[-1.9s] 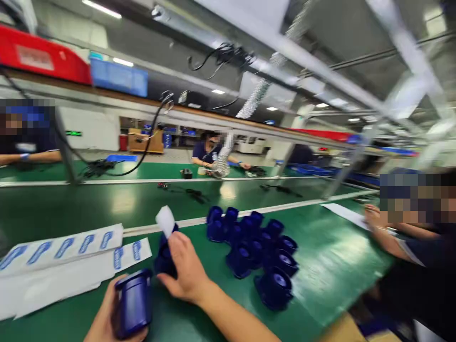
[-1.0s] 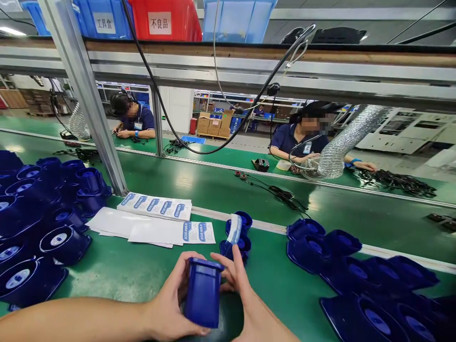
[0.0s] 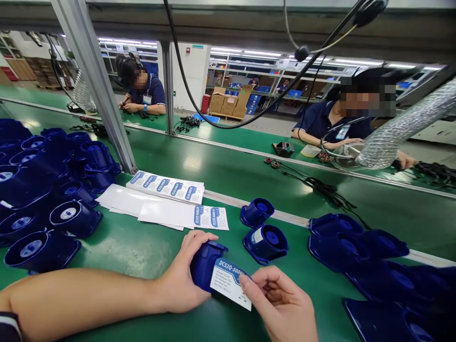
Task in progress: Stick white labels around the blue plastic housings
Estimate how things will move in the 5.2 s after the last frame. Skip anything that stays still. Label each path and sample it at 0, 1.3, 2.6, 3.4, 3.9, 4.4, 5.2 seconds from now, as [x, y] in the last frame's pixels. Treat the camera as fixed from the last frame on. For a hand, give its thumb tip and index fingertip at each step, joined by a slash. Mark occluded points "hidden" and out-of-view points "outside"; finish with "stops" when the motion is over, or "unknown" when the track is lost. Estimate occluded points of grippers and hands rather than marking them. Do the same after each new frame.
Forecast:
blue plastic housing: [207, 266] [206, 265] [205, 265] [205, 265] [205, 265] [207, 266] [217, 276]
white and blue label: [232, 283] [224, 282] [223, 280] [223, 280] [223, 280] [221, 277] [226, 286]
left hand: [208, 288]/[218, 242] [211, 285]/[217, 240] [211, 285]/[216, 240] [210, 285]/[217, 241] [210, 285]/[216, 240] [211, 285]/[216, 241] [212, 295]/[225, 257]
right hand: [241, 275]/[250, 289] [233, 274]/[242, 288] [231, 271]/[241, 285] [231, 273]/[240, 285] [230, 272]/[240, 284] [230, 272]/[238, 281] [208, 295]/[224, 254]

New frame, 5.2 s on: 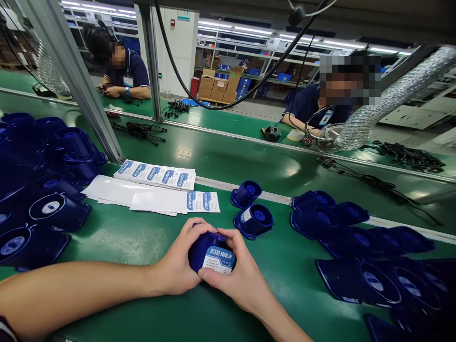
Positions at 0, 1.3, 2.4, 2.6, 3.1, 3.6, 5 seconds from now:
blue plastic housing: [210, 253] [212, 238] [211, 251] [211, 254] [212, 254] [214, 265] [219, 275]
white and blue label: [219, 260] [218, 239] [217, 254] [218, 256] [219, 256] [221, 271] [223, 283]
left hand: [206, 270]/[217, 235] [212, 255]/[214, 220] [214, 269]/[217, 243] [215, 271]/[218, 247] [220, 275]/[218, 246] [225, 272]/[228, 237] [220, 260]/[225, 247]
right hand: [203, 270]/[217, 233] [221, 262]/[222, 229] [217, 273]/[222, 246] [219, 274]/[221, 246] [223, 273]/[224, 249] [226, 265]/[224, 248] [218, 261]/[219, 263]

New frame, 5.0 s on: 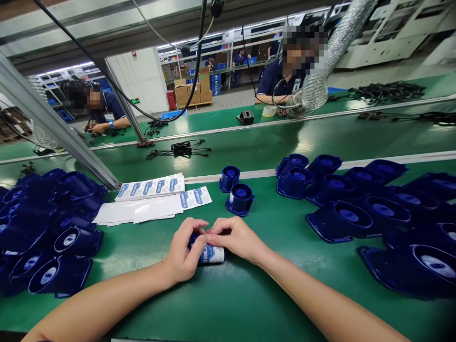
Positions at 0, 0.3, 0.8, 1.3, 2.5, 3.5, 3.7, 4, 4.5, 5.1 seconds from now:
blue plastic housing: [207, 249] [206, 249] [208, 250] [212, 255] [198, 235] [200, 228] [202, 228] [197, 234] [198, 235] [204, 232]
white and blue label: [212, 254] [208, 253] [214, 251] [216, 260] [196, 241] [191, 228] [195, 232] [191, 240] [191, 235] [200, 236]
left hand: [205, 237]/[209, 226] [201, 234]/[207, 220] [203, 244]/[210, 225] [205, 246]/[210, 224] [179, 218]/[191, 203] [194, 228]/[198, 210] [201, 236]/[197, 208] [185, 222]/[189, 203] [193, 230]/[183, 205] [212, 259]/[190, 210]
right hand: [204, 239]/[208, 241] [205, 264]/[195, 240] [200, 267]/[198, 249] [205, 253]/[206, 245] [208, 243]/[197, 212] [196, 241]/[202, 214] [202, 238]/[204, 212] [204, 226]/[200, 214] [202, 229]/[200, 216] [211, 218]/[205, 208]

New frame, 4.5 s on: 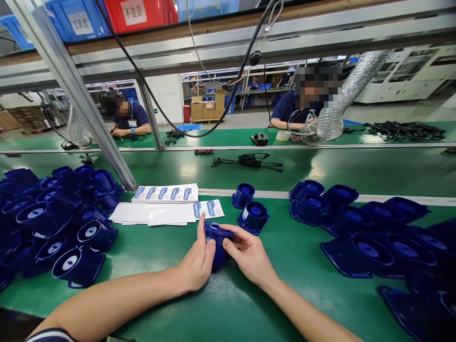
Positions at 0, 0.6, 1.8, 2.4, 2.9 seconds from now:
blue plastic housing: [216, 245] [221, 243] [215, 254] [213, 247] [237, 228]
white and blue label: [209, 244] [217, 246] [215, 261] [213, 252] [240, 228]
left hand: [211, 240]/[201, 214] [228, 271]/[208, 220] [224, 289]/[219, 233] [222, 266]/[215, 228] [214, 253]/[212, 224]
right hand: [221, 239]/[218, 227] [231, 230]/[223, 220] [218, 269]/[210, 249] [225, 299]/[223, 268] [242, 236]/[237, 214]

